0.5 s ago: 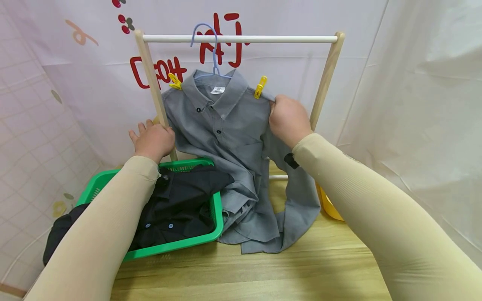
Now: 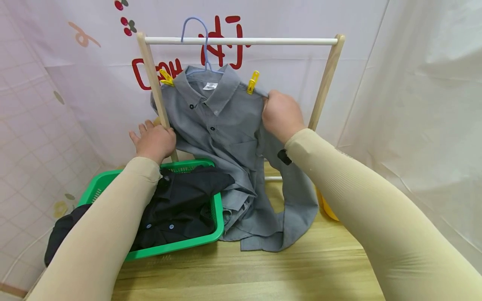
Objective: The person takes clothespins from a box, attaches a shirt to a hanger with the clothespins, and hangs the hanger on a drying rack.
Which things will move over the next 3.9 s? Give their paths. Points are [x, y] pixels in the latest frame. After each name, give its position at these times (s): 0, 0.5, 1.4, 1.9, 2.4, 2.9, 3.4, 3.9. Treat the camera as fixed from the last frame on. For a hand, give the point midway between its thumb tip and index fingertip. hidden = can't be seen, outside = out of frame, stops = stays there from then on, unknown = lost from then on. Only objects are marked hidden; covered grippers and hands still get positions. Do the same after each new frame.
right hand: [268, 104] [262, 100] [257, 106] [257, 113] [258, 116] [259, 113] [261, 111] [261, 116]

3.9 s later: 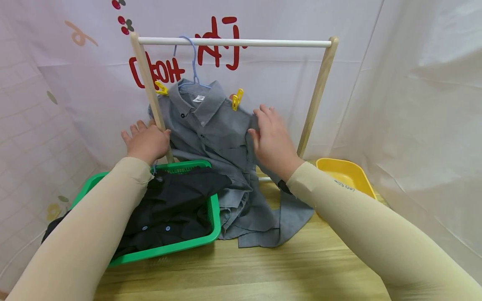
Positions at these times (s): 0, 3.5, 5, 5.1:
black shirt on blue hanger: [163, 212] [147, 212] [145, 190] [147, 187]
right hand: [253, 120] [220, 181] [234, 159] [236, 156]

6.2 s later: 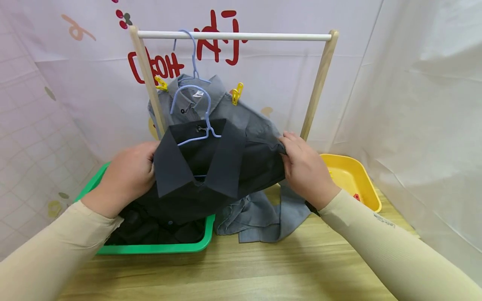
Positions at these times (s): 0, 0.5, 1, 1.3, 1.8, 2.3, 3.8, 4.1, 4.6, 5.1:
black shirt on blue hanger: [201, 182] [217, 180] [229, 186] [229, 188] [229, 191] stops
red clothespin: [354, 199] [354, 199] [354, 199] [354, 199] [354, 199] hidden hidden hidden [340, 195] [334, 176]
left hand: [167, 156] [171, 156] [181, 163] [179, 169] [184, 174] [184, 172] [178, 173] stops
right hand: [282, 145] [303, 151] [308, 162] [307, 166] stops

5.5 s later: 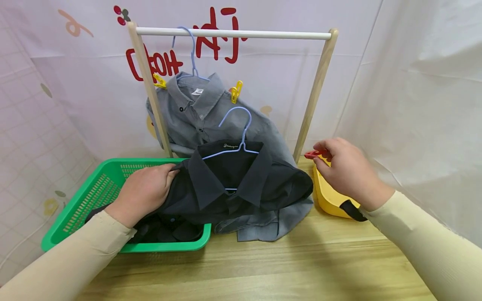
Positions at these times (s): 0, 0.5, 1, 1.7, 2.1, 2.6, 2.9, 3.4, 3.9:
black shirt on blue hanger: [225, 193] [226, 194] [221, 196] [218, 201] [218, 202] [218, 204] [217, 205] [216, 207] [224, 194]
red clothespin: [313, 155] [244, 155] [201, 161] [186, 167] hidden hidden hidden [182, 168] [181, 163]
right hand: [315, 158] [251, 154] [206, 160] [191, 165] [185, 167] [182, 168] [182, 167] [183, 162] [276, 127]

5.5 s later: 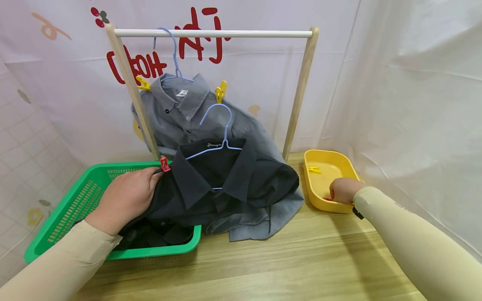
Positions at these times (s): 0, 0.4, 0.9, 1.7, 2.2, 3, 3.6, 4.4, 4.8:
red clothespin: [328, 198] [327, 192] [321, 166] [275, 157] [270, 162] [268, 163] [268, 163] [268, 161] [271, 159]
left hand: [161, 176] [161, 175] [161, 175] [161, 173] [160, 172] [164, 171] [172, 168] [167, 162] [167, 161]
right hand: [335, 202] [332, 199] [323, 170] [283, 159] [275, 164] [271, 165] [270, 166] [276, 160] [276, 173]

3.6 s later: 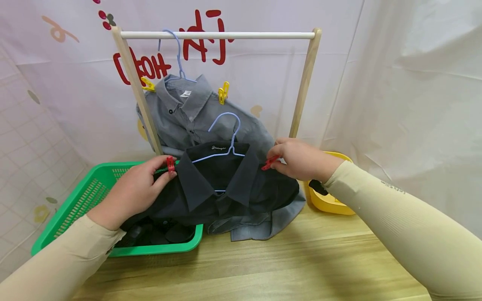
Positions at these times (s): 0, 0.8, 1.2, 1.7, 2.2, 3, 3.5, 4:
black shirt on blue hanger: [216, 194] [216, 193] [216, 192] [216, 190] [218, 186] [221, 186] [222, 186] [226, 185]
red clothespin: [171, 164] [164, 158] [162, 158] [160, 156] [160, 156] [163, 156] [164, 158] [171, 155]
red clothespin: [270, 163] [270, 162] [272, 159] [275, 155] [277, 150] [280, 148] [281, 148] [285, 147]
left hand: [176, 167] [171, 161] [170, 160] [170, 159] [171, 161] [173, 161] [172, 161] [155, 157]
right hand: [271, 166] [278, 160] [278, 173] [281, 169] [282, 163] [283, 151] [285, 152] [288, 154]

